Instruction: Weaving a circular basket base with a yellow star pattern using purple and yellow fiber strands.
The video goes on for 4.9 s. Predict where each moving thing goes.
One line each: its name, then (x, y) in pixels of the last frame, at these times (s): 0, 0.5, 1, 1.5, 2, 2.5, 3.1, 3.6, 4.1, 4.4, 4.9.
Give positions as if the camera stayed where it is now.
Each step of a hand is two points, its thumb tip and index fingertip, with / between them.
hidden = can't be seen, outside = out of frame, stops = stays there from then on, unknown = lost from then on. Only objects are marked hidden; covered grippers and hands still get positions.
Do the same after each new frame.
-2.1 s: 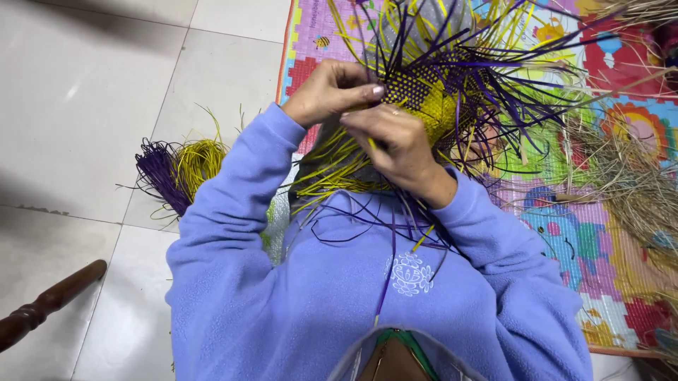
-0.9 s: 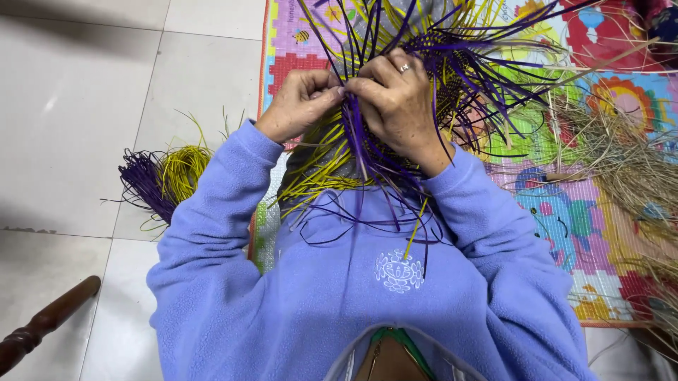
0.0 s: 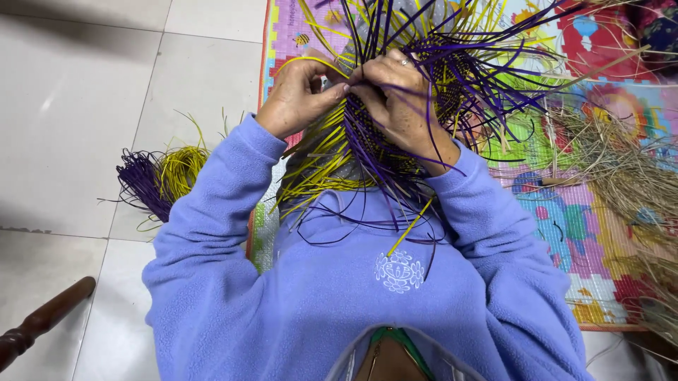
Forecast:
left hand: (340, 91)/(338, 86) (346, 98)/(344, 98) (344, 91)/(350, 85) (349, 95)/(346, 100) (351, 90)/(351, 86) (354, 93)/(358, 77) (341, 101)/(338, 102) (330, 96)/(335, 105) (336, 97)/(340, 93) (337, 98)/(340, 99) (335, 92)/(346, 93)
right hand: (356, 90)/(357, 85) (358, 77)/(359, 76) (359, 96)/(362, 87) (364, 81)/(368, 72) (367, 108)/(364, 105) (369, 88)/(366, 74) (332, 156)/(320, 134) (409, 114)/(367, 76) (367, 115)/(361, 82) (352, 92)/(353, 88) (356, 86)/(357, 77)

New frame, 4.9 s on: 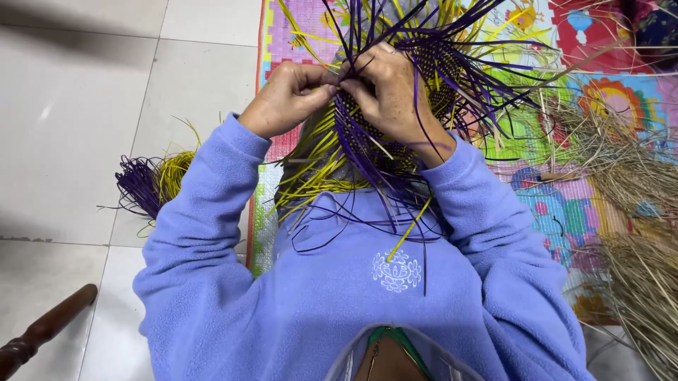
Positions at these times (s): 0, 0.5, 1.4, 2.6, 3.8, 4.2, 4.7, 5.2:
purple and yellow woven basket base: (397, 95) (397, 96) (396, 94) (404, 94) (391, 78) (384, 98) stops
left hand: (328, 92)/(339, 93) (334, 91)/(336, 82) (324, 91)/(329, 97) (327, 94)/(335, 96) (327, 97)/(324, 98) (322, 120)/(318, 119) (325, 119)/(322, 122) (325, 120)/(323, 123)
right hand: (348, 86)/(349, 76) (353, 87)/(351, 78) (345, 100)/(345, 92) (344, 101)/(343, 96) (359, 165)/(365, 162) (353, 170)/(368, 175) stops

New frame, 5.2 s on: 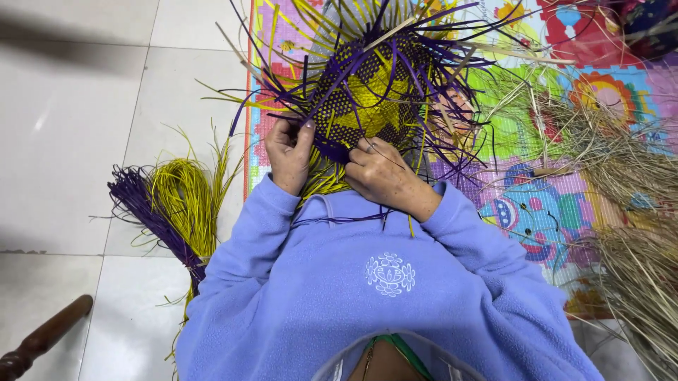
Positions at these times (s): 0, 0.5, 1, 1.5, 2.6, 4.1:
purple and yellow woven basket base: (368, 95) (373, 97) (352, 89) (350, 88) (353, 91) (356, 92)
left hand: (311, 123)/(309, 126) (312, 121)/(308, 126) (285, 118)/(286, 120) (283, 117)/(284, 125) (281, 120)/(284, 124) (287, 121)/(291, 133)
right hand: (341, 173)/(358, 174) (346, 166)/(362, 172) (348, 180)/(359, 183) (352, 183)/(356, 184) (345, 186)/(351, 183) (347, 186)/(353, 183)

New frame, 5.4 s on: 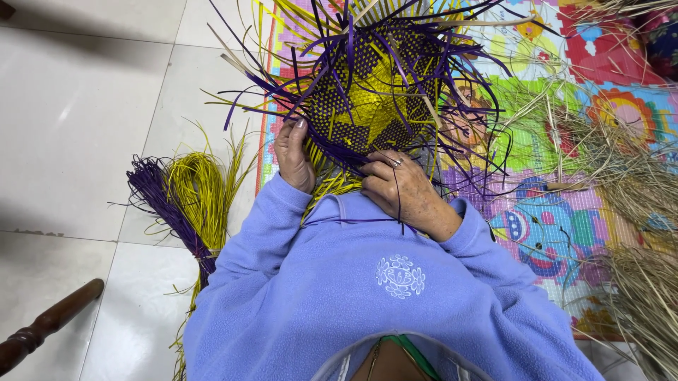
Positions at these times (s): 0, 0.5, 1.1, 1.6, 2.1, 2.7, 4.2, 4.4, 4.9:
purple and yellow woven basket base: (375, 93) (379, 91) (370, 83) (376, 80) (398, 93) (393, 101) (390, 104) (388, 100) (386, 100)
left hand: (301, 120)/(304, 130) (318, 122)/(315, 124) (298, 113)/(300, 112) (304, 110)/(303, 117) (336, 121)/(330, 126) (327, 123)/(325, 121) (323, 101)/(325, 107) (323, 101)/(325, 109) (319, 100)/(318, 110)
right hand: (360, 188)/(365, 184) (362, 188)/(367, 185) (387, 179)/(397, 116) (402, 150)/(416, 89) (354, 169)/(357, 155) (349, 166)/(345, 150) (349, 219)/(324, 198) (349, 223)/(323, 199) (349, 220)/(339, 204)

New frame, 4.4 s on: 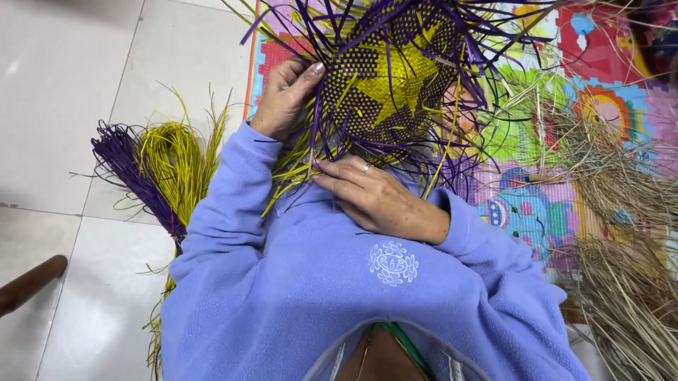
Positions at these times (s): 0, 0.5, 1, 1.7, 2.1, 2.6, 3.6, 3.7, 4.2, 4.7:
purple and yellow woven basket base: (390, 74) (387, 74) (393, 71) (388, 66) (378, 71) (378, 75) (401, 64) (403, 67) (417, 67) (420, 71)
left hand: (318, 71)/(320, 81) (313, 70)/(312, 81) (323, 75)/(319, 80) (313, 74)/(309, 78) (303, 75)/(302, 79) (302, 76)/(301, 81) (334, 92)/(330, 85) (337, 92)/(335, 86) (348, 88)/(349, 88) (357, 94)/(349, 95)
right hand: (342, 203)/(316, 177) (342, 200)/(333, 183) (338, 206)/(331, 190) (345, 205)/(338, 190) (344, 205)/(336, 192) (343, 206)/(336, 193) (404, 171)/(402, 141) (392, 150)/(388, 121) (358, 94)/(362, 88) (365, 111)/(372, 110)

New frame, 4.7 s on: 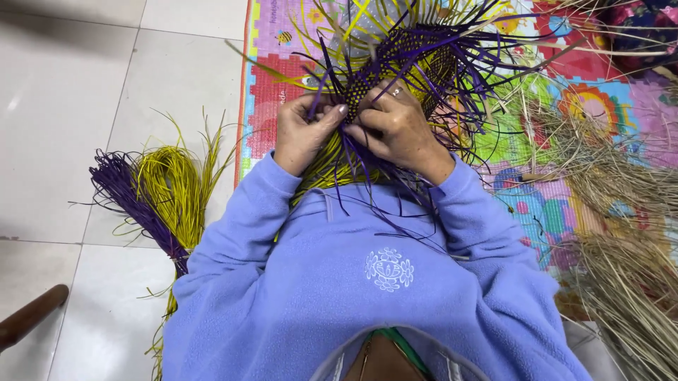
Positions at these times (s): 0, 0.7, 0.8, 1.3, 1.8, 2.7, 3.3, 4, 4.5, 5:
purple and yellow woven basket base: (400, 85) (394, 81) (392, 84) (392, 97) (393, 96) (393, 94) (390, 95) (392, 92) stops
left hand: (342, 109)/(335, 110) (331, 109)/(331, 101) (331, 107)/(326, 103) (329, 116)/(322, 123) (339, 118)/(334, 111) (325, 116)/(326, 113) (323, 107)/(322, 100) (326, 108)/(321, 110) (325, 104)/(327, 91) (323, 102)/(325, 95)
right hand: (350, 125)/(358, 124) (342, 115)/(340, 107) (333, 133)/(339, 126) (300, 191)/(294, 160) (299, 187)/(289, 163) (339, 105)/(337, 95) (340, 102)/(333, 94) (335, 88)/(334, 83) (341, 100)/(340, 91) (341, 100)/(340, 90)

